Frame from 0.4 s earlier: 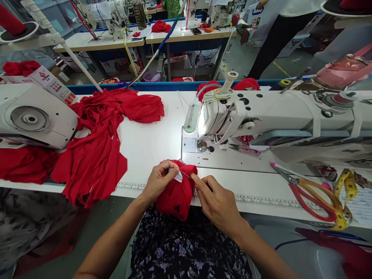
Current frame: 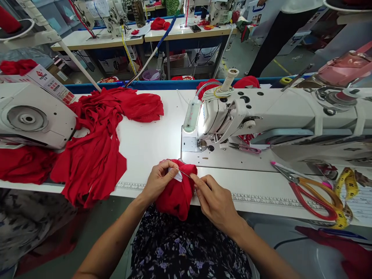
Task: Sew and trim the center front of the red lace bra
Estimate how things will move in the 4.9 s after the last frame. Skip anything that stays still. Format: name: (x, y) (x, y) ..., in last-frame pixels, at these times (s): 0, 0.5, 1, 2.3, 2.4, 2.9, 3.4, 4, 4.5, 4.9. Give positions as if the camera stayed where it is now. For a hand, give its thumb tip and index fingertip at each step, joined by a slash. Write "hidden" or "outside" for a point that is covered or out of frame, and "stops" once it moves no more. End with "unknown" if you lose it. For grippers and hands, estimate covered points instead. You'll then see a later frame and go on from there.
red lace bra: (176, 193) (175, 192) (176, 193) (169, 190) (173, 195) (201, 212) (207, 213) (203, 205) (164, 204) (157, 168)
left hand: (179, 168)/(178, 173) (179, 168)/(178, 172) (180, 168)/(178, 172) (178, 151)/(177, 149) (178, 160)/(184, 158) (185, 175)/(188, 167) (200, 181)/(200, 187) (189, 176)/(193, 179) (148, 176)/(152, 168) (174, 139)/(178, 140)
right hand: (200, 187)/(191, 173) (199, 186)/(189, 173) (199, 186)/(190, 174) (165, 190)/(173, 169) (172, 183)/(183, 167) (208, 174)/(208, 180) (211, 186)/(207, 173) (233, 172)/(231, 157) (173, 181)/(163, 172) (186, 164)/(179, 163)

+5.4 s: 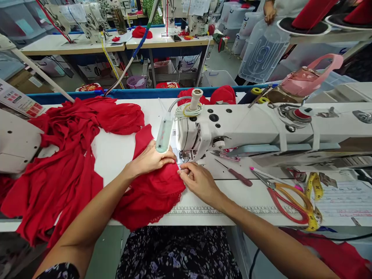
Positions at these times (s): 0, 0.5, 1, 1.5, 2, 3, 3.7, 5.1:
red lace bra: (152, 188) (153, 189) (160, 193) (154, 186) (152, 189) (156, 179) (155, 177) (150, 165)
left hand: (174, 160)/(176, 161) (176, 159)/(170, 159) (173, 160)/(176, 156) (173, 177)/(177, 170) (175, 174)/(177, 167) (177, 170)/(179, 166) (174, 169)/(182, 164) (176, 160)/(175, 164)
right hand: (181, 171)/(181, 171) (182, 171)/(183, 174) (182, 175)/(180, 175) (188, 163)/(178, 163) (191, 178)/(178, 176) (196, 177)/(183, 173) (196, 178)/(182, 173) (188, 172)/(180, 167)

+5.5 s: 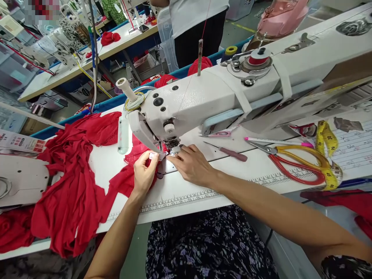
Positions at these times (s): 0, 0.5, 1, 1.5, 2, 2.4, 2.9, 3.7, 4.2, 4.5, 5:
red lace bra: (134, 165) (137, 166) (138, 168) (139, 169) (141, 169) (140, 171) (142, 170) (141, 169) (141, 168) (141, 168) (141, 165)
left hand: (158, 154)/(159, 160) (168, 165)/(171, 162) (169, 167)/(171, 167) (168, 169)/(175, 167) (172, 175)/(173, 170) (176, 183)/(169, 166) (176, 180)/(169, 163) (171, 171)/(169, 160) (170, 169)/(169, 158) (168, 168)/(169, 160) (165, 167)/(169, 159)
right hand: (178, 160)/(170, 159) (177, 158)/(177, 160) (179, 157)/(178, 159) (179, 159)/(175, 159) (175, 169)/(172, 168) (176, 166)/(171, 168) (177, 166)/(172, 169) (181, 166)/(175, 169) (180, 165)/(174, 166) stops

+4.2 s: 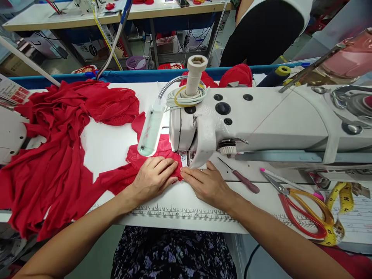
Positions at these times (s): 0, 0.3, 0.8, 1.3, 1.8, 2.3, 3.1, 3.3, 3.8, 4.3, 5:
red lace bra: (144, 164) (144, 164) (145, 160) (143, 156) (143, 153) (138, 152) (112, 194) (140, 264) (171, 200) (166, 199) (163, 193)
left hand: (176, 176)/(178, 163) (174, 173)/(177, 166) (170, 170)/(177, 164) (165, 165)/(175, 163) (166, 161)/(173, 161) (165, 160)/(172, 158) (121, 180)/(134, 170) (80, 204)/(98, 189) (163, 203)/(168, 185) (140, 204)/(155, 186) (173, 231)/(169, 208)
right hand: (189, 175)/(180, 174) (186, 177)/(181, 173) (188, 177)/(182, 173) (190, 174)/(183, 173) (192, 171)/(179, 165) (194, 169)/(181, 160) unknown

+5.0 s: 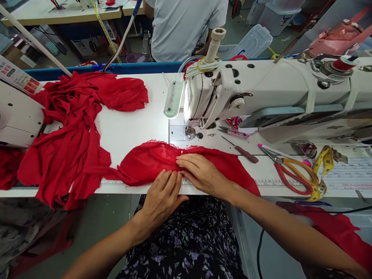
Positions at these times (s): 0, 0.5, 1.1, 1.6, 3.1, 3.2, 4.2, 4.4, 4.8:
left hand: (187, 194)/(183, 176) (182, 194)/(182, 175) (185, 193)/(184, 172) (187, 196)/(186, 177) (181, 170)/(180, 147) stops
right hand: (185, 172)/(175, 163) (185, 174)/(178, 154) (190, 169)/(179, 155) (179, 156)/(174, 154) (189, 173)/(186, 147) stops

